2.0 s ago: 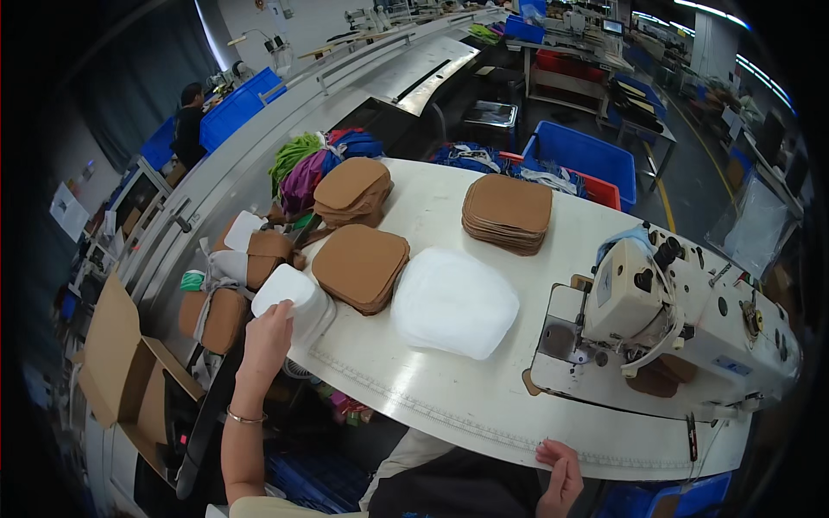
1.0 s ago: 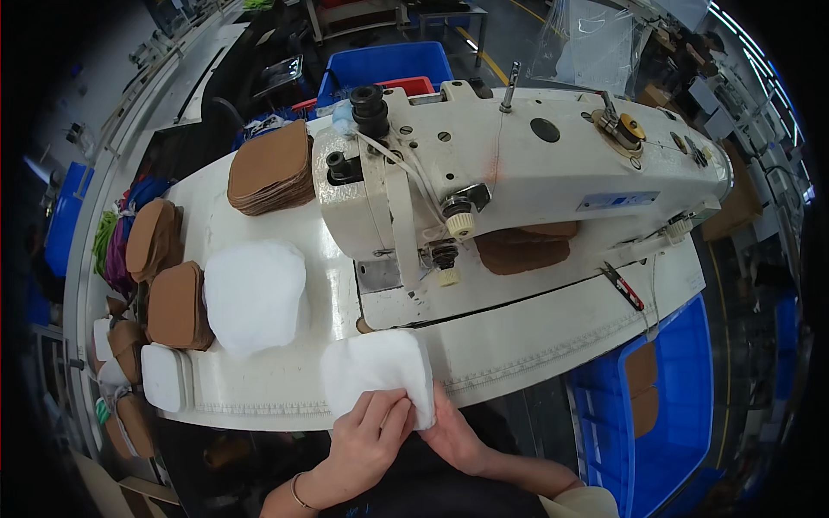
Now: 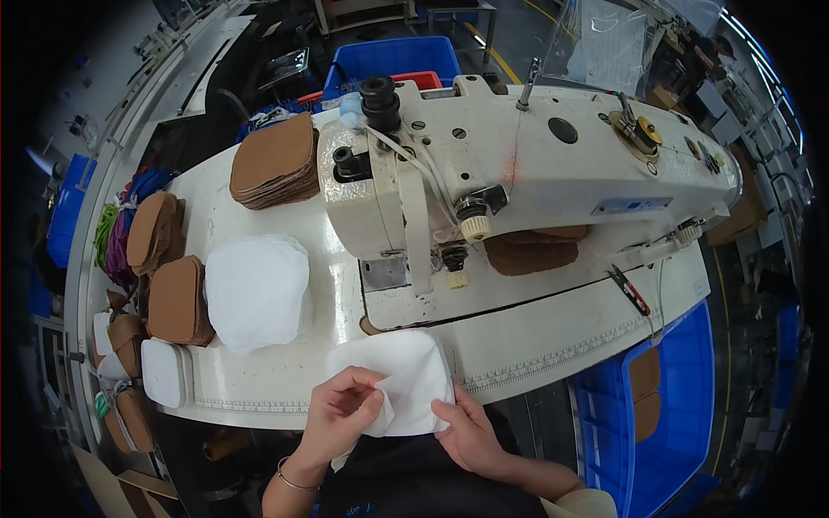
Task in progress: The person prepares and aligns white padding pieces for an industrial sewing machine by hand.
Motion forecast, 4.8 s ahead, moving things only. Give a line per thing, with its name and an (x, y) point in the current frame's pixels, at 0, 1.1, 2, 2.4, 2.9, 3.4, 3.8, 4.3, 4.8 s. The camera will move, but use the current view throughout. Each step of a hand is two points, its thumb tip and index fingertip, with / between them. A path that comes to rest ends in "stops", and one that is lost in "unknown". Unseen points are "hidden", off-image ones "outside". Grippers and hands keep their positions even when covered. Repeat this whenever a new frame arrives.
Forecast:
white padding sheet: hidden hidden hidden hidden (383, 374) (391, 377) (386, 383) (240, 305) (252, 293)
left hand: (387, 405)/(379, 379) (412, 409)/(414, 395) (396, 410)/(398, 388) (423, 415)/(425, 397) (412, 416)/(416, 404) (413, 402)/(412, 392) (404, 402)/(402, 388) (226, 310)/(228, 305) (406, 398)/(406, 384)
right hand: (433, 395)/(417, 374) (444, 406)/(416, 370) (432, 392)/(418, 372) (431, 404)/(417, 379) (429, 412)/(429, 390) (465, 394)/(464, 382) (448, 411)/(439, 402) (448, 406)/(434, 393) (445, 393)/(443, 384)

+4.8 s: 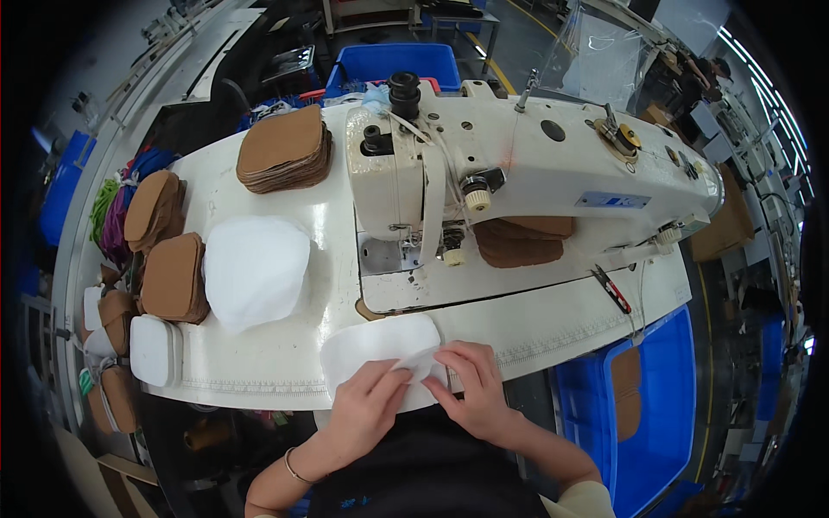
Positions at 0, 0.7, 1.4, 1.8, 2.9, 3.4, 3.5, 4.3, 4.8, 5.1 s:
white padding sheet: (382, 360) (245, 266) (245, 266) (245, 266) hidden hidden hidden hidden hidden hidden
white padding sheet: hidden (370, 360) (371, 359) (369, 354) (259, 291) (247, 267) stops
left hand: (399, 381)/(399, 366) (297, 338)/(298, 315) (398, 406)/(401, 385) (388, 383)/(388, 379) (211, 282)/(194, 268) (395, 403)/(401, 389) (392, 401)/(395, 389) (383, 390)/(387, 383) (383, 387)/(384, 380) (375, 380)/(375, 373)
right hand: (436, 378)/(435, 368) (430, 401)/(425, 374) (421, 392)/(417, 381) (431, 401)/(423, 386) (426, 404)/(427, 394) (424, 402)/(421, 388) (426, 401)/(424, 388) (416, 400)/(402, 391) (407, 392)/(407, 382) (420, 395)/(416, 389)

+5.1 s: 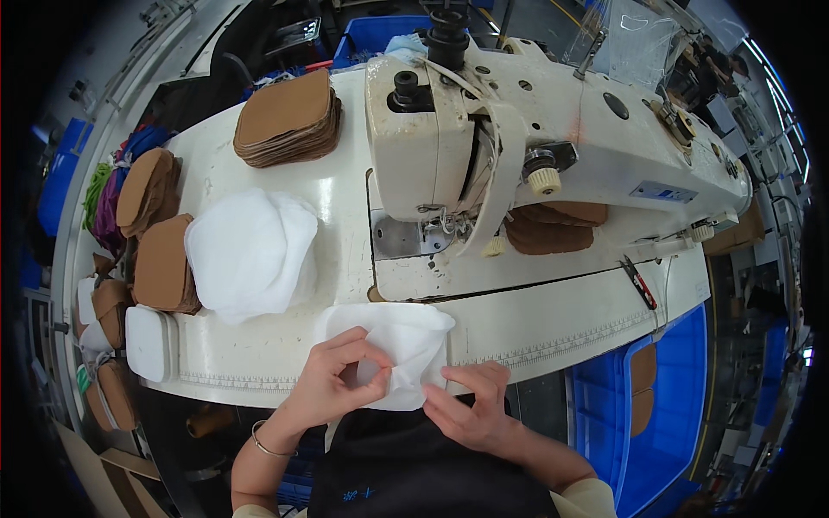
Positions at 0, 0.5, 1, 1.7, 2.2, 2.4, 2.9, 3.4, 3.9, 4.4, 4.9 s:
white padding sheet: (389, 347) (391, 344) (321, 301) (244, 254) hidden hidden hidden hidden hidden hidden hidden
white padding sheet: hidden hidden (384, 353) (377, 331) (231, 252) (245, 253) (245, 253) (245, 253) (245, 253) hidden hidden
white padding sheet: hidden hidden hidden hidden (382, 358) (382, 358) (381, 352) (378, 353) (379, 353) (256, 264) (246, 253)
left hand: (386, 377)/(386, 369) (389, 394)/(394, 376) (269, 290)/(269, 298) (350, 360)/(358, 341) (244, 293)/(254, 266) (302, 352)/(304, 330) (401, 388)/(408, 376) (396, 383)/(400, 377) (416, 404)/(409, 372) (199, 276)/(194, 260) (403, 390)/(403, 376)
right hand: (435, 393)/(432, 388) (435, 400)/(427, 386) (438, 397)/(428, 386) (431, 386)/(428, 373) (440, 403)/(425, 387) (463, 393)/(454, 375) (452, 398)/(448, 381) (436, 405)/(425, 400) (430, 408)/(429, 395) (436, 404)/(424, 388) (430, 390)/(429, 375)

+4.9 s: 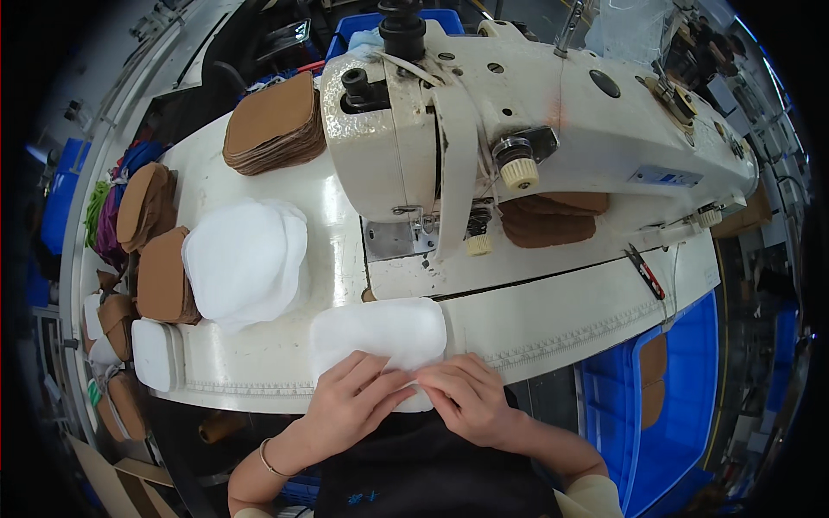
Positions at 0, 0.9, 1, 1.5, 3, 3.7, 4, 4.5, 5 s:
white padding sheet: (378, 350) (372, 352) (372, 353) (216, 278) (236, 262) (236, 262) (236, 262) hidden hidden
white padding sheet: hidden hidden hidden (377, 359) (371, 355) (370, 359) (367, 361) (130, 219) (238, 262)
left hand: (401, 393)/(400, 379) (393, 403)/(398, 384) (401, 402)/(404, 385) (177, 297)/(163, 281) (398, 406)/(397, 387) (374, 405)/(396, 376) (380, 395)/(396, 373) (106, 245)/(77, 219) (307, 360)/(314, 342)
right hand: (429, 392)/(426, 377) (437, 398)/(433, 388) (433, 395)/(433, 388) (446, 407)/(431, 393) (428, 393)/(429, 380) (437, 395)/(436, 380) (436, 399)/(427, 386) (442, 401)/(426, 384) (447, 401)/(437, 390)

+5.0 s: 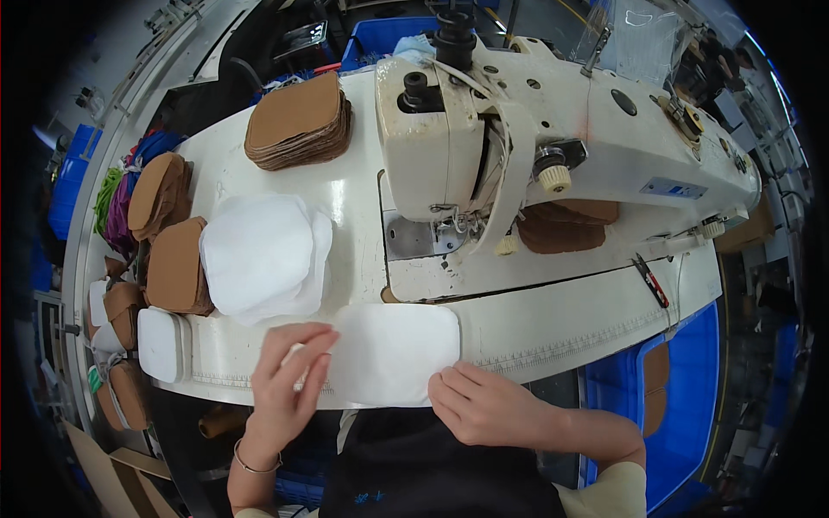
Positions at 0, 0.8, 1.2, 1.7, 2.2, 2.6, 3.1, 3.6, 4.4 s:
white padding sheet: (395, 355) (395, 355) (392, 353) (392, 347) (398, 344) (399, 344) (391, 344) (290, 314) (260, 257)
left hand: (323, 355)/(332, 337) (409, 403)/(413, 386) (410, 386)/(414, 378) (400, 380)/(400, 370) (425, 378)/(429, 369) (421, 383)/(426, 372) (382, 374)/(384, 349) (247, 307)/(249, 308) (406, 370)/(398, 367)
right hand: (459, 401)/(449, 390) (450, 387)/(453, 378) (460, 403)/(454, 402) (443, 399)/(451, 391) (457, 390)/(461, 379) (442, 386)/(449, 373) (451, 387)/(455, 374) (455, 385)/(459, 372) (462, 372)/(474, 340)

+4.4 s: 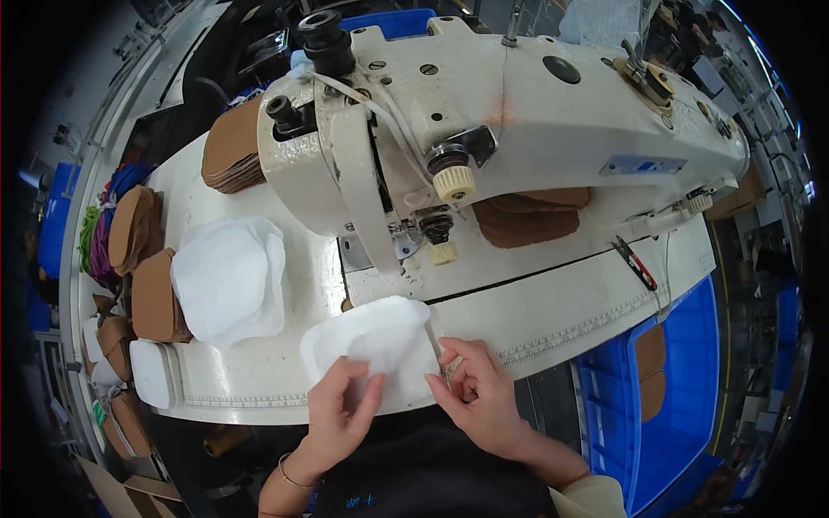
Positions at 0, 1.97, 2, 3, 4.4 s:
stack of white padding pieces: (369, 354) (377, 363) (377, 363) (382, 366) (379, 372)
white padding sheet: (367, 350) (214, 266) stops
left hand: (378, 380)/(370, 378) (247, 314)/(245, 286) (253, 326)/(254, 300) (414, 421)/(404, 384) (396, 407)/(399, 391)
right hand: (435, 378)/(443, 346) (403, 382)/(423, 354) (404, 380)/(421, 358) (413, 395)/(408, 371) (419, 403)/(404, 380)

